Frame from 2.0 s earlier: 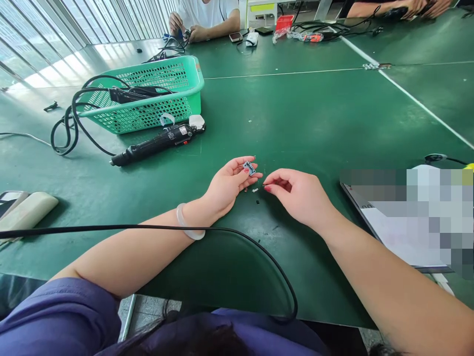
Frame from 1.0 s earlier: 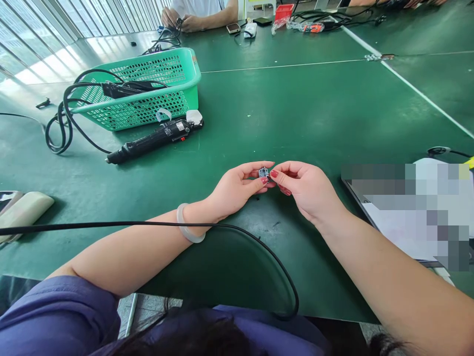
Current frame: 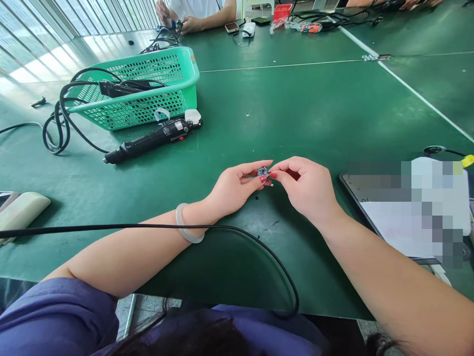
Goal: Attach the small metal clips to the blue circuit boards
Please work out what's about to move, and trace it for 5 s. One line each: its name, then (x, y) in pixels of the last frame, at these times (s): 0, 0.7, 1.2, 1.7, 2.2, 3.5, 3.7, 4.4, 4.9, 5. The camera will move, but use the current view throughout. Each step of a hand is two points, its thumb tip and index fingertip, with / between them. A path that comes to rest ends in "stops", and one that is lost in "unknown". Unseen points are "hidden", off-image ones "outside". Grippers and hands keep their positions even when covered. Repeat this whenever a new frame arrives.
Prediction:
small blue circuit board: (262, 172) (262, 172) (261, 173) (261, 174) (261, 173) (253, 168) (259, 174) (253, 166) (237, 156) (239, 158)
left hand: (269, 176)/(272, 162) (264, 178)/(269, 161) (264, 173)/(269, 164) (269, 182)/(270, 164) (267, 181)/(271, 164) (254, 168)/(254, 162) (262, 173)/(261, 168) (252, 165)/(255, 162) (237, 154)/(236, 152) (238, 156)/(237, 154)
right hand: (273, 171)/(269, 176) (272, 171)/(267, 176) (272, 173)/(267, 174) (272, 174)/(264, 173) (273, 173)/(265, 172) (268, 170)/(262, 174) (270, 168)/(262, 175) (274, 169)/(256, 167) (247, 188)/(246, 184) (245, 188)/(245, 188)

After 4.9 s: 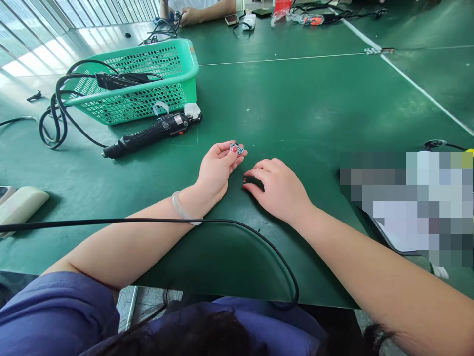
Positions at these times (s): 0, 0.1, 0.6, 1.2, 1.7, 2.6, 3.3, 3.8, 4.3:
small blue circuit board: (237, 149) (239, 151) (244, 154) (245, 156) (248, 157) (261, 171) (263, 173) (252, 161) (252, 160)
small copper clip: (245, 180) (245, 180) (246, 182) (250, 182) (255, 178) (266, 170) hidden hidden hidden
left hand: (237, 148)/(236, 145) (238, 150)/(237, 147) (242, 152)/(241, 150) (243, 153)/(243, 151) (247, 153)/(250, 152) (261, 167)/(273, 166) (261, 170)/(270, 170) (249, 158)/(252, 156) (253, 159)/(250, 155)
right hand: (247, 182)/(246, 178) (245, 182)/(245, 182) (249, 180)/(248, 183) (254, 177)/(253, 182) (263, 171)/(257, 178) (278, 161)/(264, 172) (271, 163)/(262, 174) (271, 173)/(267, 173) (271, 174)/(271, 180)

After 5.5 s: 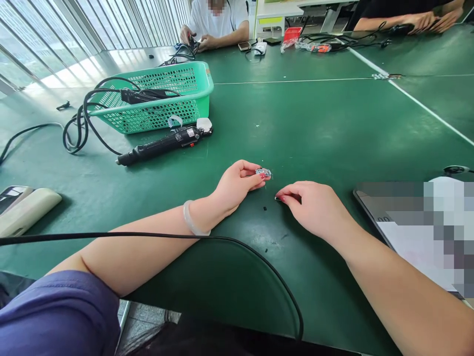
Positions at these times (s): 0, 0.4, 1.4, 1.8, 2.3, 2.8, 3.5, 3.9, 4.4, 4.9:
small blue circuit board: (264, 173) (264, 173) (271, 179) (270, 180) (271, 182) (268, 179) (270, 181) (270, 182) (275, 188) (275, 188)
tiny black part: (264, 209) (264, 209) (279, 182) (277, 181) (278, 183) hidden hidden hidden hidden hidden
left hand: (267, 173)/(260, 171) (267, 175)/(260, 171) (279, 182)/(266, 179) (277, 184)/(266, 180) (278, 186)/(266, 180) (274, 184)/(264, 178) (273, 185)/(266, 180) (274, 187)/(266, 180) (277, 195)/(271, 186) (279, 195)/(270, 185)
right hand: (285, 193)/(276, 197) (269, 206)/(267, 212) (289, 179)/(281, 183) (288, 181)/(281, 187) (286, 182)/(281, 185) (287, 201)/(282, 205) (285, 199)/(281, 200) (293, 193)/(289, 199) (290, 185)/(286, 192) (289, 185)/(283, 187)

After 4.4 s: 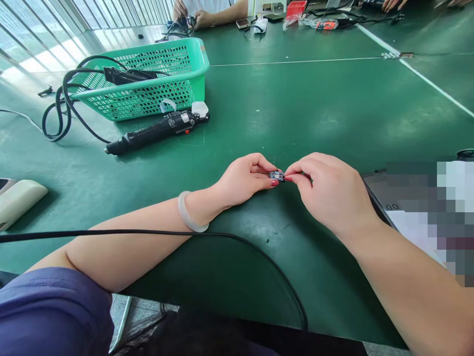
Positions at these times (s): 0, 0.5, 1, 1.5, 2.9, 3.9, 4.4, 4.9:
small blue circuit board: (276, 175) (277, 175) (276, 170) (274, 166) (166, 157) hidden hidden hidden
small blue circuit board: hidden hidden hidden hidden hidden (234, 154) (245, 167) (255, 181)
small silver metal clip: hidden hidden hidden hidden hidden (281, 186) (275, 184) (264, 185)
left hand: (279, 183)/(272, 173) (280, 183)/(271, 172) (279, 178)/(272, 160) (276, 173)/(275, 155) (173, 159)/(168, 155) (239, 153)/(244, 148) (249, 174)/(255, 159) (259, 196)/(267, 170)
right hand: (293, 172)/(288, 180) (292, 171)/(285, 175) (284, 173)/(279, 170) (281, 170)/(276, 166) (272, 177)/(267, 172) (290, 176)/(271, 174) (282, 183)/(272, 182) (273, 183)/(262, 183)

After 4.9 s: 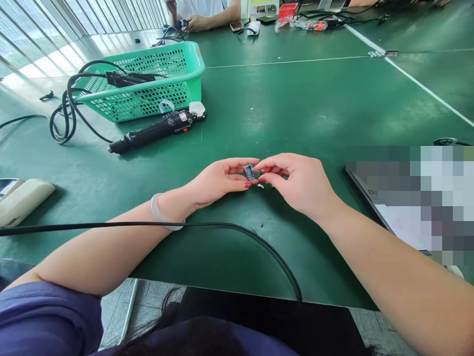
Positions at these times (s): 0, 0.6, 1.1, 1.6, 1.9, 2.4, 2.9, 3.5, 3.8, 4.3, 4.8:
small blue circuit board: (250, 172) (250, 171) (251, 170) (251, 173) (249, 177) (242, 170) (249, 177) (246, 170) (246, 174) (248, 176) (253, 186)
small silver metal clip: (261, 186) (261, 186) (261, 186) (261, 186) (261, 186) (257, 186) (255, 175) hidden hidden hidden hidden
small copper clip: (258, 181) (258, 181) (258, 181) (258, 181) (258, 181) (258, 181) (258, 181) (258, 181) (257, 182) (261, 172) (253, 182)
left hand: (253, 185)/(260, 162) (255, 183)/(261, 160) (259, 181)/(262, 158) (260, 183)/(265, 161) (260, 183)/(264, 160) (247, 170)/(252, 163) (253, 183)/(254, 173) (249, 174)/(247, 167) (247, 178)/(249, 168) (250, 178)/(254, 173) (260, 188)/(257, 184)
right hand: (265, 173)/(255, 173) (259, 164)/(260, 167) (251, 170)/(258, 171) (256, 169)/(259, 177) (250, 172)/(256, 178) (260, 183)/(261, 186) (261, 173)/(259, 178) (265, 173)/(259, 173) (262, 178)/(258, 182) (267, 167)/(262, 177) (261, 175)/(254, 188)

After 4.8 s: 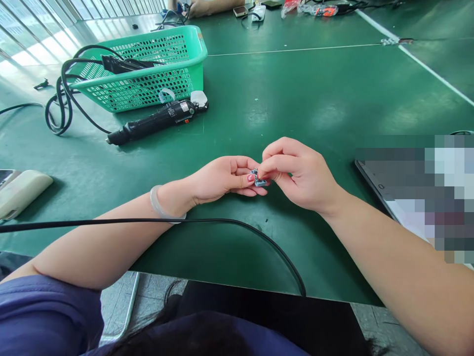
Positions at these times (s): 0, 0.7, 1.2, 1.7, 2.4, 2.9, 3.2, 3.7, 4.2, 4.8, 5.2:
small blue circuit board: (258, 178) (255, 172) (255, 171) (253, 170) (253, 173) (253, 171) (253, 173) (255, 173) stops
rectangular metal clip: (286, 182) (286, 182) (286, 182) (286, 182) (286, 182) (286, 182) (286, 182) (286, 182) (279, 178) (279, 169) (273, 163)
left hand: (266, 181)/(262, 177) (256, 176)/(259, 168) (256, 173)/(258, 167) (256, 177)/(253, 166) (261, 185)/(248, 171) (262, 180)/(247, 171) (262, 181)/(249, 171) stops
right hand: (267, 166)/(259, 181) (274, 168)/(255, 173) (276, 165)/(261, 167) (278, 172)/(277, 180) (270, 167)/(275, 181) (271, 166)/(273, 185) (268, 168)/(272, 185) (282, 160)/(278, 166) (290, 175)/(277, 178) (285, 164)/(275, 168) (282, 161)/(274, 165)

